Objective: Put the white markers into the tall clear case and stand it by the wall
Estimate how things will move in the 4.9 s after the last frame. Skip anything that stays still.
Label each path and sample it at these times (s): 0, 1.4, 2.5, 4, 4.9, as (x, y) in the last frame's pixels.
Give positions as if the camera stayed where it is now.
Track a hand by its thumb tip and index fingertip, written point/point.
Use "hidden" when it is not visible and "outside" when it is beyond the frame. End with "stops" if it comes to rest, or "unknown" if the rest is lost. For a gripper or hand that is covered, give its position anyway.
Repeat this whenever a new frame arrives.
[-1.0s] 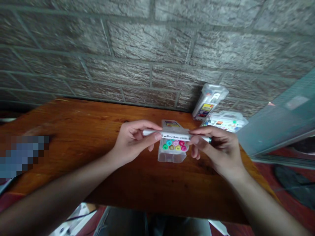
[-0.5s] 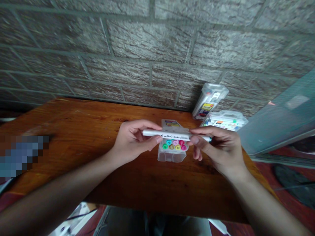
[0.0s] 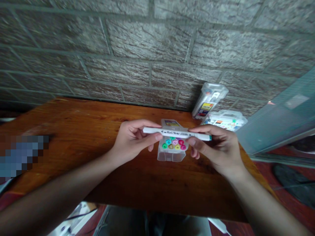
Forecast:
left hand: (163, 138)/(163, 131) (162, 136)/(162, 133) (161, 136)/(163, 131) (156, 128)/(161, 127) (160, 131)/(158, 126)
right hand: (187, 140)/(189, 132) (189, 137)/(190, 134) (191, 136)/(191, 134) (195, 133)/(192, 134) (190, 138)/(195, 132)

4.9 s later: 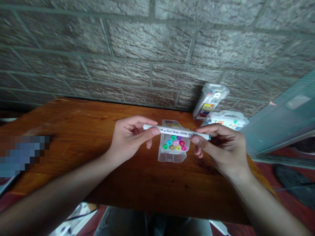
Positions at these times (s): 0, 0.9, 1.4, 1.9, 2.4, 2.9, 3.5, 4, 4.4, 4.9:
left hand: (162, 131)/(159, 126) (155, 128)/(153, 128) (150, 121)/(153, 123) (159, 130)/(154, 126) (157, 128)/(155, 128) (149, 120)/(154, 121) (150, 117)/(153, 117) (160, 130)/(160, 125) (165, 136)/(162, 136) (154, 126)/(155, 120)
right hand: (191, 138)/(196, 132) (199, 131)/(200, 136) (208, 124)/(201, 127) (194, 135)/(198, 129) (199, 131)/(201, 134) (207, 126)/(199, 127) (201, 134)/(201, 127) (197, 133)/(201, 132) (188, 139)/(193, 138) (197, 132)/(192, 126)

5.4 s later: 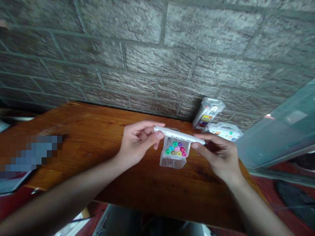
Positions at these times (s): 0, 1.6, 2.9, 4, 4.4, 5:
white marker with teal cap end: (179, 136) (201, 129) (203, 131) (195, 129) (203, 132) (201, 134)
left hand: (165, 135)/(164, 127) (207, 127)/(212, 128) (207, 129)/(204, 130) (201, 144)/(203, 132) (206, 131)/(203, 131) (202, 132)/(205, 130)

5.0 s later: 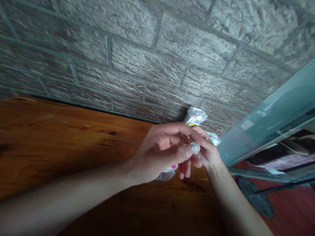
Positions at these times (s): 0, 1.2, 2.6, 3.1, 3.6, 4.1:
white marker with teal cap end: (194, 147) (192, 147) (198, 146) (191, 125) (193, 125) (189, 126)
left hand: (202, 150)/(203, 146) (197, 141)/(200, 146) (216, 165)/(205, 146) (183, 121)/(184, 118) (174, 121)/(179, 120) (174, 127)/(175, 122)
right hand: (197, 138)/(192, 133) (195, 138)/(192, 133) (197, 138)/(194, 135) (203, 131)/(200, 125) (206, 128)/(206, 122) (201, 131)/(202, 124)

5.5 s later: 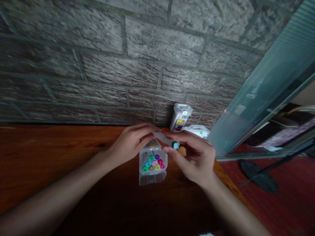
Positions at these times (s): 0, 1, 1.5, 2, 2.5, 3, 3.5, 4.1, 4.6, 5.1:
white marker with teal cap end: (165, 139) (169, 145) (169, 148) (169, 149) (169, 149) (169, 149) (169, 150) (177, 131) (174, 126) (169, 122)
left hand: (155, 135)/(160, 134) (160, 143)/(164, 139) (160, 143)/(165, 141) (160, 143)/(166, 140) (161, 144)/(166, 139) (161, 144)/(166, 139) (161, 145)/(166, 140) (157, 135)/(162, 127) (154, 128)/(160, 122) (150, 118)/(154, 117)
right hand: (163, 149)/(163, 137) (162, 153)/(172, 150) (161, 156)/(171, 150) (161, 156)/(171, 151) (163, 155)/(172, 153) (161, 158)/(171, 154) (161, 158)/(172, 154) (193, 130)/(193, 129) (194, 127)/(194, 123) (187, 129)/(187, 124)

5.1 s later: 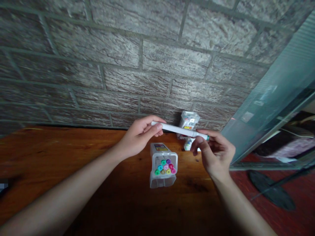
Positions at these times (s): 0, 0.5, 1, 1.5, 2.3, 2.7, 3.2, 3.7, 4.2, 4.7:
white marker with teal cap end: (180, 130) (211, 153) (197, 179) (169, 178) (162, 166) (160, 164) (160, 163) (159, 162) stops
left hand: (163, 126)/(166, 125) (171, 136)/(173, 136) (167, 141)/(170, 142) (167, 141)/(169, 142) (167, 142)/(170, 143) (167, 142)/(170, 143) (167, 142)/(170, 143) (167, 143)/(170, 144) (166, 143)/(169, 144) (148, 147)/(167, 142)
right hand: (197, 137)/(197, 132) (232, 165)/(237, 157) (223, 202)/(223, 200) (180, 202)/(170, 195) (160, 170)/(157, 168) (159, 166)/(157, 167) (159, 165)/(157, 167) (161, 173)/(157, 170) (160, 174)/(157, 168) (176, 192)/(184, 172)

